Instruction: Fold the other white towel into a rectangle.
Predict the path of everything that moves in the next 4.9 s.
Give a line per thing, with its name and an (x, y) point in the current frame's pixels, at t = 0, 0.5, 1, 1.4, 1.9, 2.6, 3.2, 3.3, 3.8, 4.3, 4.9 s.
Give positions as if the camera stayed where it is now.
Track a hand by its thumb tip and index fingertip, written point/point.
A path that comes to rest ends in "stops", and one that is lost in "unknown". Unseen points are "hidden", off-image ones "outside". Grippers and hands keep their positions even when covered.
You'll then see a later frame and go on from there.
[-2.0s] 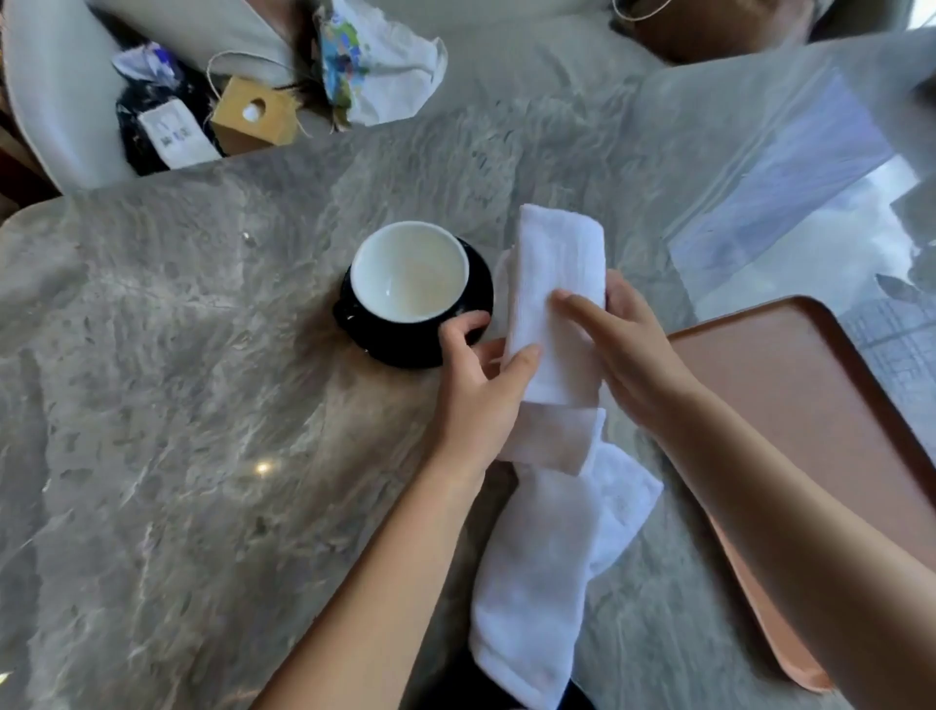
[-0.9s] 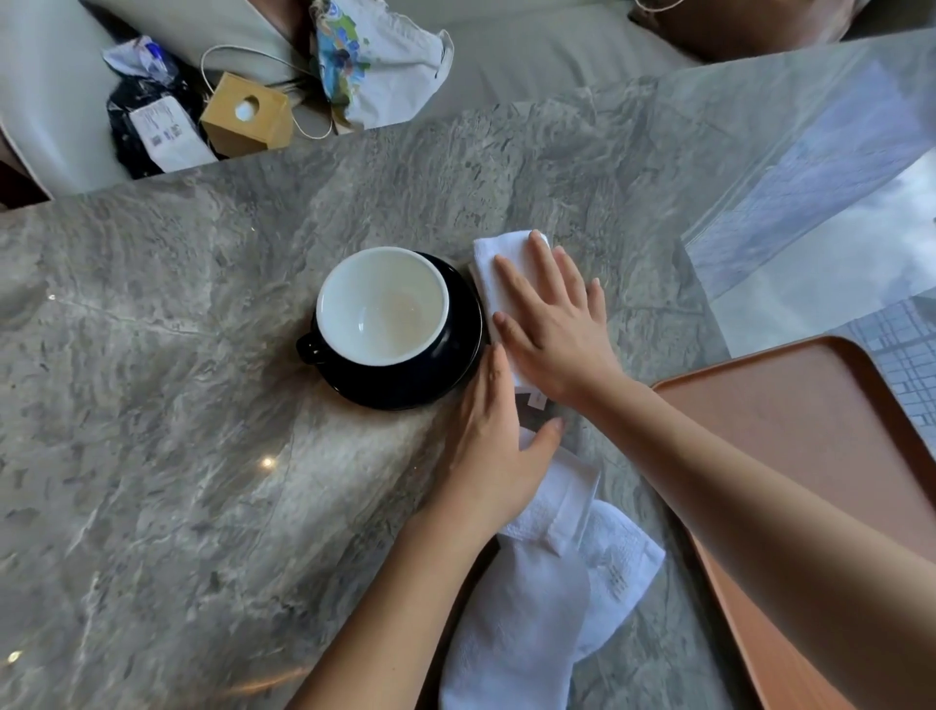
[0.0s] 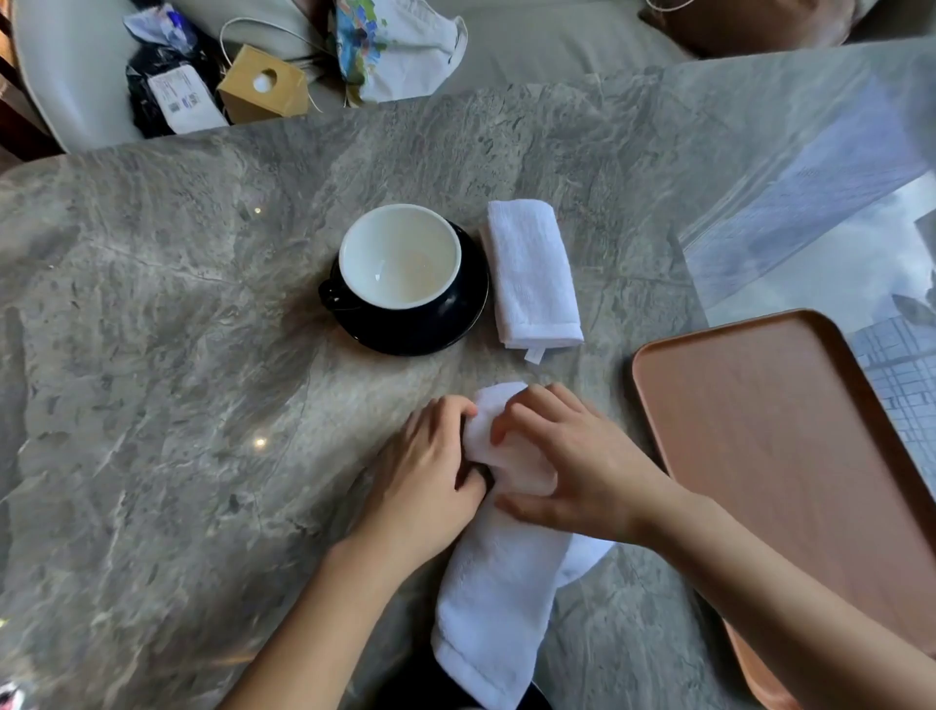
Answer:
white square towel: (512, 549) (492, 552) (333, 558) (205, 559) (157, 561) (239, 533) (212, 543) (210, 546) (221, 538) (242, 529) (235, 523)
left hand: (475, 465)/(478, 416) (406, 481)/(399, 478) (122, 611)/(98, 627) outside outside (188, 592)/(176, 526) (201, 577)/(205, 513) (205, 577)/(202, 514) (206, 582)/(191, 519) outside outside
right hand: (497, 495)/(497, 440) (426, 429)/(427, 451) (197, 457)/(227, 517) (129, 365)/(109, 420) (180, 420)/(151, 471) (311, 475)/(347, 468) (285, 568)/(272, 560) (279, 544)/(272, 542) (277, 578)/(283, 488) (356, 597)/(339, 570) (377, 596)/(378, 574)

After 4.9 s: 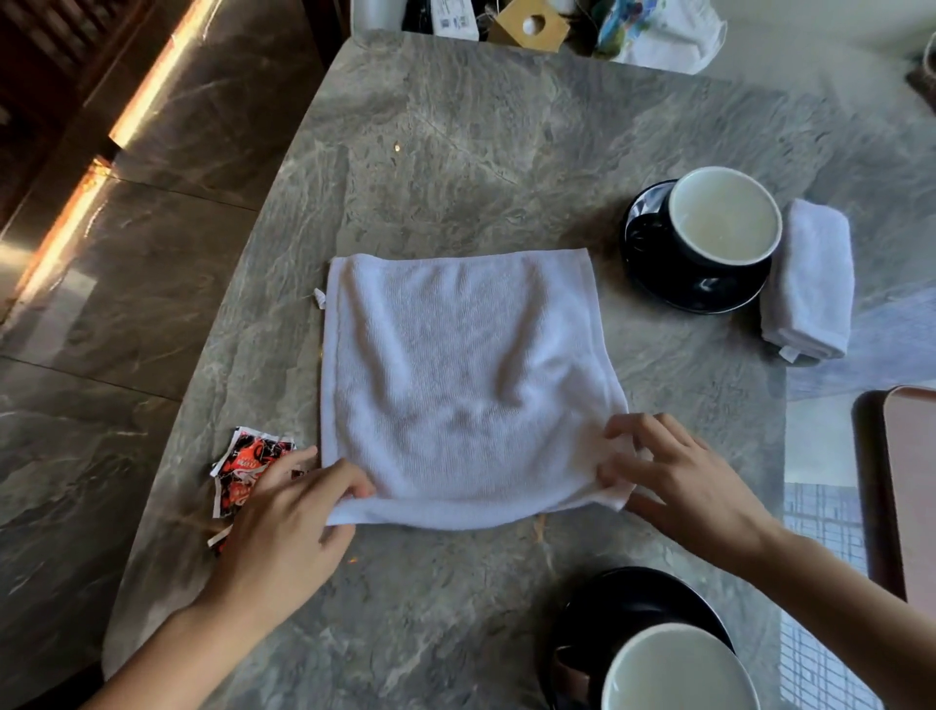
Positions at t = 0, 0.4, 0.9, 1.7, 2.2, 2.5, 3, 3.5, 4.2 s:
white square towel: (468, 392) (494, 420) (523, 443) (505, 418) (509, 414) (509, 414) (509, 414) (508, 415) (472, 385)
left hand: (343, 520)/(358, 506) (389, 498)/(396, 524) (378, 468)/(407, 485) (354, 394)/(331, 421) (477, 451)/(445, 387) (478, 454)/(430, 393) (473, 456)/(411, 398) (442, 443)/(425, 390) (421, 510)/(415, 436)
right hand: (602, 498)/(603, 481) (716, 394)/(715, 418) (675, 350)/(695, 382) (605, 294)/(616, 307) (488, 435)/(466, 390) (492, 442)/(478, 378) (577, 378)/(571, 316) (563, 415)/(548, 399) (512, 355)/(510, 300)

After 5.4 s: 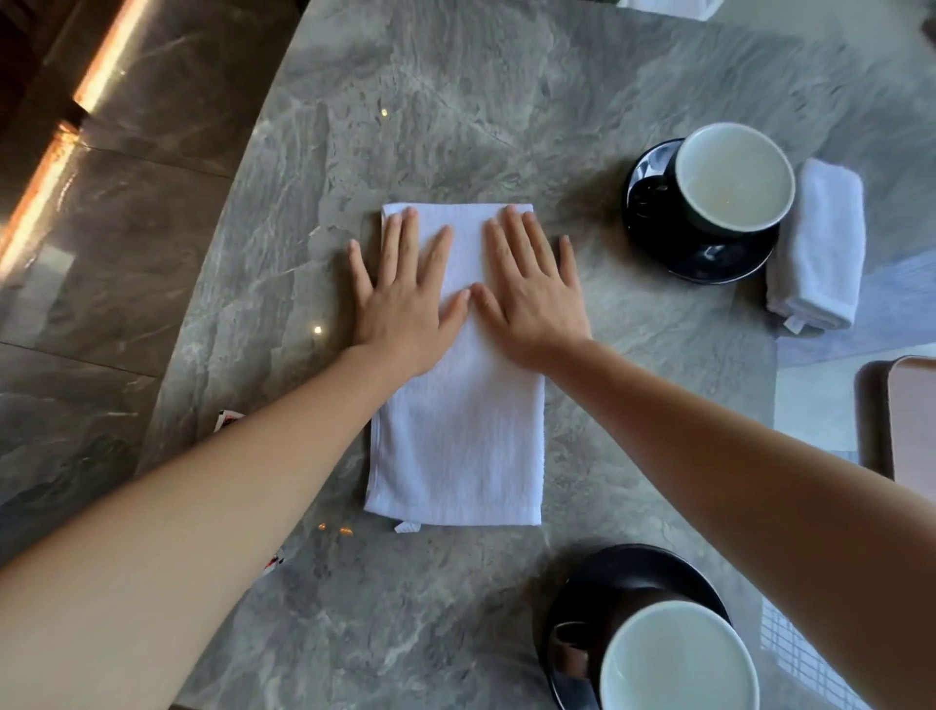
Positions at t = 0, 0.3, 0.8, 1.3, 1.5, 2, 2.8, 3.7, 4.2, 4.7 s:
white square towel: (458, 363) (458, 363) (458, 363) (458, 363) (458, 363) (467, 359) (478, 424) stops
left hand: (466, 288)/(441, 223) (463, 388)/(455, 314) (438, 449)/(438, 392) (430, 545)/(453, 469) (432, 549)/(438, 477) (409, 472)/(419, 459) (398, 366)/(414, 390) (462, 460)/(443, 384) (465, 471)/(442, 376) (468, 465)/(450, 376)
right hand: (476, 285)/(498, 223) (485, 381)/(493, 304) (508, 424)/(483, 395) (524, 525)/(519, 488) (521, 499)/(519, 483) (564, 416)/(559, 422) (540, 357)/(535, 361) (458, 474)/(461, 381) (519, 454)/(523, 353) (521, 452)/(522, 356)

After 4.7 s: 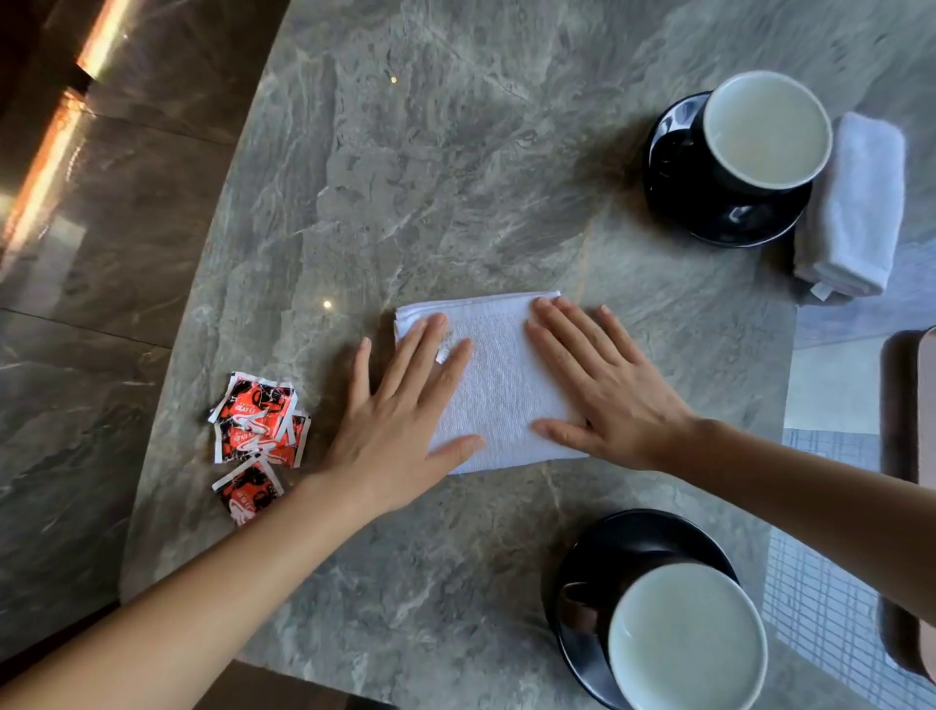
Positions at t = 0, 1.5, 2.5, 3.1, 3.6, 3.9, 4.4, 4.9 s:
white square towel: (491, 382) (538, 391) (528, 391) stops
left hand: (479, 430)/(461, 340) (517, 447)/(530, 466) (486, 446)/(475, 503) (489, 426)/(479, 422) (567, 518)/(552, 420) (568, 520)/(550, 417) (549, 485)/(554, 411) (522, 390)/(497, 339)
right hand: (532, 418)/(535, 321) (581, 284)/(574, 300) (543, 295)/(530, 290) (527, 257)/(538, 231) (479, 272)/(499, 213) (480, 264)/(496, 208) (545, 234)/(544, 205) (561, 393)/(565, 384)

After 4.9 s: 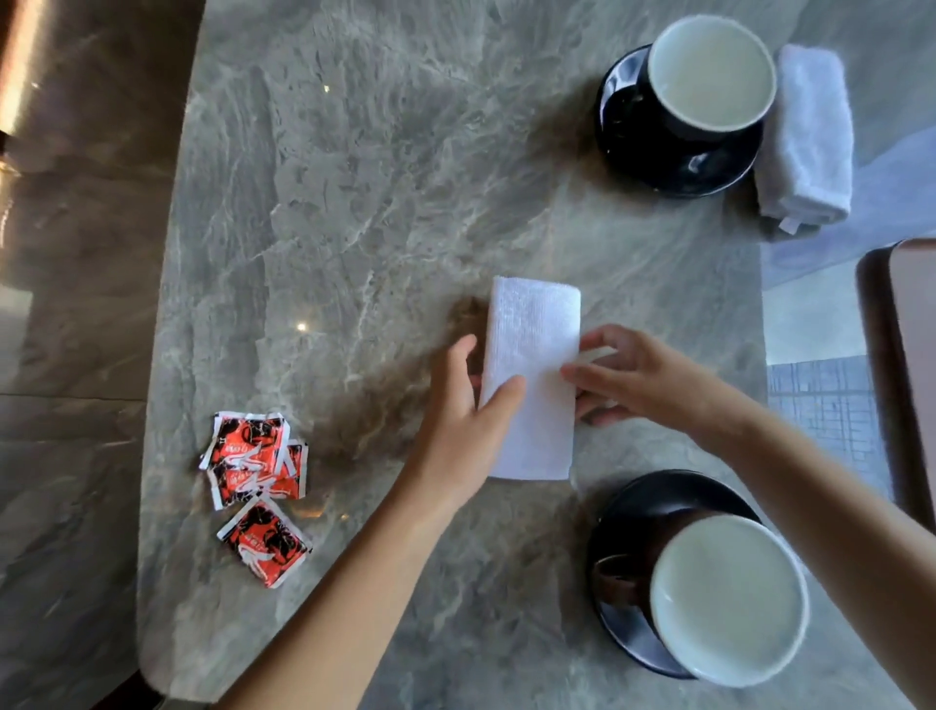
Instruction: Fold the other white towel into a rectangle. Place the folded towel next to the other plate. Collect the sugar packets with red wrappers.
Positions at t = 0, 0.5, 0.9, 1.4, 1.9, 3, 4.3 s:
white square towel: (529, 378) (585, 382) (932, 449) (895, 565) (861, 561) (820, 538) (820, 538)
left hand: (518, 375)/(484, 329) (542, 375)/(543, 355) outside/(860, 394) (881, 480)/(845, 453) (850, 482)/(826, 444) (774, 477)/(751, 356) (247, 537)/(226, 508)
right hand: (557, 371)/(559, 361) (578, 396)/(558, 341) (915, 463)/(835, 371) (884, 562)/(873, 500) (882, 570)/(876, 507) (815, 470)/(850, 351) (227, 452)/(231, 430)

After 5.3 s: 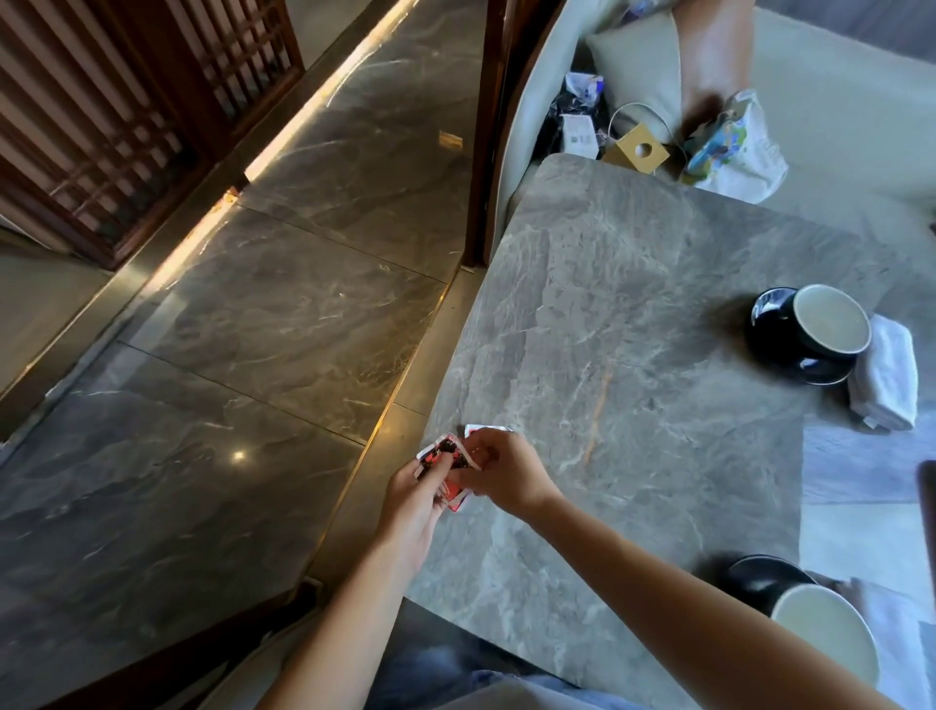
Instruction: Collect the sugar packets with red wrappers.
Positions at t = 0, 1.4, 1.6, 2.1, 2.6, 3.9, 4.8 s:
red sugar packets: (452, 466) (460, 469) (458, 465) (455, 467) (451, 478) (457, 495) (485, 488)
left hand: (452, 455)/(461, 450) (444, 462)/(450, 437) (444, 455)/(450, 435) (452, 467)/(468, 448) (440, 459)/(451, 442) (435, 442)/(474, 455) (487, 472)/(507, 461)
right hand: (453, 477)/(471, 472) (489, 454)/(500, 425) (493, 448)/(499, 432) (459, 449)/(464, 442) (490, 470)/(500, 415) (462, 467)/(457, 436) (501, 441)/(486, 425)

